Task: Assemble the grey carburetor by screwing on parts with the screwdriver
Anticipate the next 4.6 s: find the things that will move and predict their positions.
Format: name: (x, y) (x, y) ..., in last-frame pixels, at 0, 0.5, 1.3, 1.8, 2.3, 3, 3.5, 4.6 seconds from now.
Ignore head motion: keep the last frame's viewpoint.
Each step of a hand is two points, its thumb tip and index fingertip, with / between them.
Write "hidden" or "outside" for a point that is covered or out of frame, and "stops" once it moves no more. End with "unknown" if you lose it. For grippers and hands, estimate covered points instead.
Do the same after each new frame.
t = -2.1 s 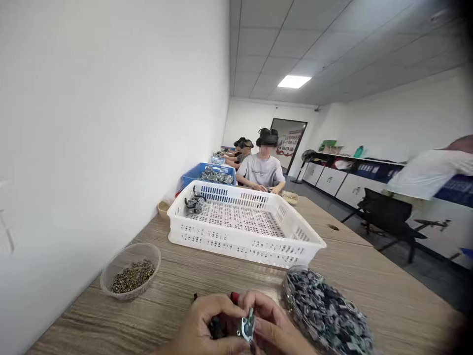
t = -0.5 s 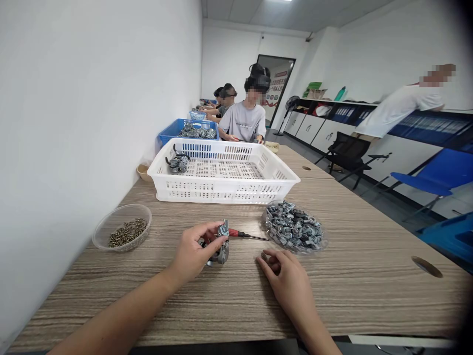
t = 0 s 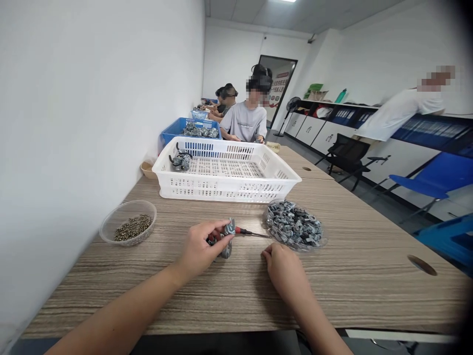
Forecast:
small silver metal lever plate: (230, 228) (233, 234) (229, 231) (229, 233) (229, 234) (229, 236) (230, 237) (236, 241)
left hand: (230, 235)/(231, 223) (232, 240)/(234, 229) (228, 238)/(229, 228) (226, 239)/(229, 229) (226, 237)/(228, 230) (227, 240)/(231, 231) (230, 241)/(231, 234) (231, 246)/(238, 237)
right hand: (268, 252)/(266, 257) (260, 245)/(259, 249) (235, 238)/(230, 237) (237, 244)/(231, 240) (234, 244)/(232, 243) (236, 248)/(231, 245) (235, 246)/(232, 246) (235, 247)/(233, 242)

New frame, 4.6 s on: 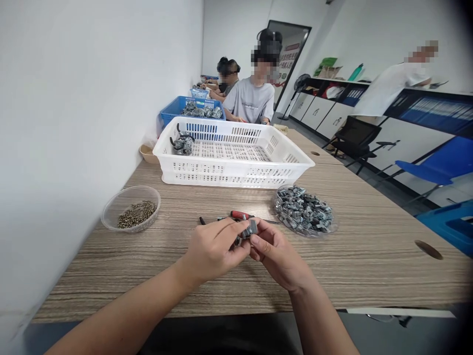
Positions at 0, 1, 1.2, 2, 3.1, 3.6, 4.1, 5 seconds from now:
grey carburetor with black fittings: (238, 240) (234, 229) (231, 228) (230, 229) (246, 225) (247, 226) (246, 226) hidden
small silver metal lever plate: (250, 229) (249, 221) (253, 218) (256, 226) (265, 231) (263, 231) (260, 229) (264, 226)
left hand: (244, 234)/(253, 225) (243, 230)/(248, 213) (244, 227)/(247, 216) (247, 229)/(247, 227) (249, 237)/(262, 234) (250, 235)/(262, 234) (247, 234)/(259, 236) (256, 236)/(263, 236)
right hand: (250, 236)/(245, 229) (247, 232)/(244, 219) (248, 225)/(248, 215) (252, 231)/(250, 235) (265, 240)/(250, 239) (254, 236)/(247, 234) (252, 233)/(246, 234) (262, 233)/(248, 238)

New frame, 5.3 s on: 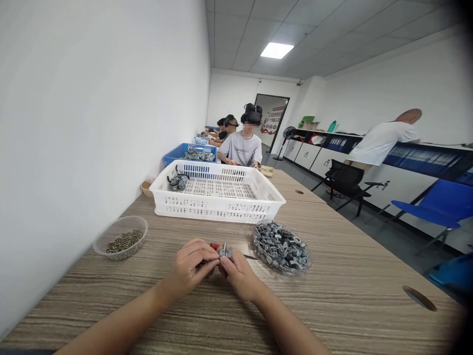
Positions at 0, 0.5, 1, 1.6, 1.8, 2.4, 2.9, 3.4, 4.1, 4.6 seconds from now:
grey carburetor with black fittings: hidden (207, 263) (205, 263) (203, 267) (203, 268) (202, 268) (204, 263) (206, 261) (197, 257) (195, 251)
small silver metal lever plate: (225, 252) (223, 248) (221, 254) (219, 258) (220, 260) (220, 262) (226, 248) (225, 245) (201, 246) (202, 245)
left hand: (217, 260)/(220, 260) (214, 254)/(215, 254) (215, 253)/(215, 254) (215, 253)/(214, 258) (215, 254)/(215, 259) (216, 256)/(215, 260) (211, 299)/(218, 247) (210, 273)/(209, 256) (202, 267)/(204, 251) (199, 262)/(195, 253)
right hand: (220, 255)/(221, 267) (223, 254)/(220, 237) (219, 259)/(213, 247) (217, 264)/(215, 252) (216, 272)/(217, 255) (218, 271)/(216, 256) (226, 252)/(223, 242) (225, 250)/(221, 241) (203, 249)/(195, 245) (204, 249)/(195, 245)

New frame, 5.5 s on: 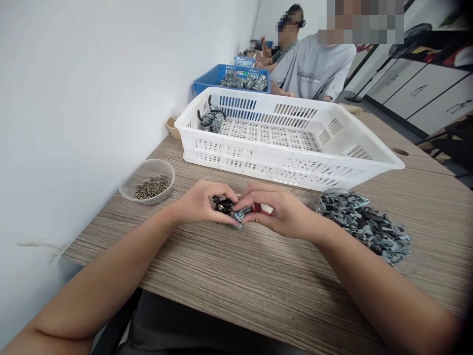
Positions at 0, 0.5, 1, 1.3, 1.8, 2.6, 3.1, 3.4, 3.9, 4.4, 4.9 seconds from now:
grey carburetor with black fittings: (227, 210) (232, 212) (230, 212) (229, 214) (232, 214) stops
red-handled screwdriver: (259, 209) (259, 209) (259, 209) (259, 209) (259, 209) (299, 204) (288, 182) (280, 187) (280, 195) (279, 185) (279, 189)
left hand: (239, 229)/(242, 210) (241, 228)/(242, 222) (239, 227)/(239, 221) (238, 228)/(241, 221) (241, 227)/(247, 215) (241, 229)/(246, 216) (242, 227)/(241, 223) stops
right hand: (243, 220)/(235, 212) (245, 228)/(244, 219) (244, 233)/(239, 218) (245, 226)/(241, 219) (247, 229)/(251, 209) (293, 172)/(293, 161) (293, 160)/(313, 155) (278, 170)/(298, 167) (280, 182)/(305, 197) (288, 190)/(279, 179) (280, 196)/(281, 184)

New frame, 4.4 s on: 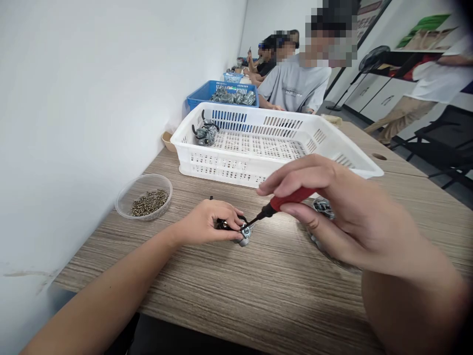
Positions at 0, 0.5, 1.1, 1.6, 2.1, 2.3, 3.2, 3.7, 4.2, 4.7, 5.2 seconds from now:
red-handled screwdriver: (275, 205) (276, 211) (268, 219) (275, 215) (273, 215) (275, 214) (279, 231) (280, 211) (298, 212) (299, 217) (294, 224)
left hand: (243, 241)/(239, 235) (243, 242)/(240, 235) (243, 242)/(241, 236) (244, 242)/(242, 232) (244, 242)/(246, 227) (243, 241)/(247, 227) (243, 240)/(246, 226) (242, 241)/(245, 227) (245, 241)/(241, 230) (245, 241)/(236, 231) (244, 241)/(237, 230)
right hand: (283, 207)/(274, 199) (276, 214)/(276, 204) (279, 217)/(274, 212) (283, 216)/(282, 206) (288, 215)/(286, 209) (271, 203)/(283, 200) (303, 223)/(291, 231) (288, 206)/(280, 201) (285, 202)/(285, 193) (273, 201)/(284, 197) (285, 192)/(295, 204)

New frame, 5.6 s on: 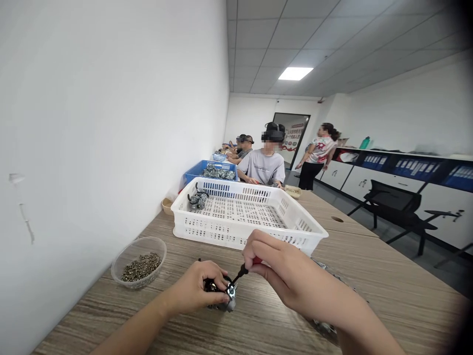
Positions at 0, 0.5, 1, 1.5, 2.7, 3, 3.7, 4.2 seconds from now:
right hand: (257, 260)/(254, 273) (252, 263)/(247, 258) (238, 255)/(247, 250) (238, 251)/(251, 258) (235, 247)/(246, 244) (243, 261)/(246, 260) (243, 253)/(254, 254) (241, 255)/(254, 256)

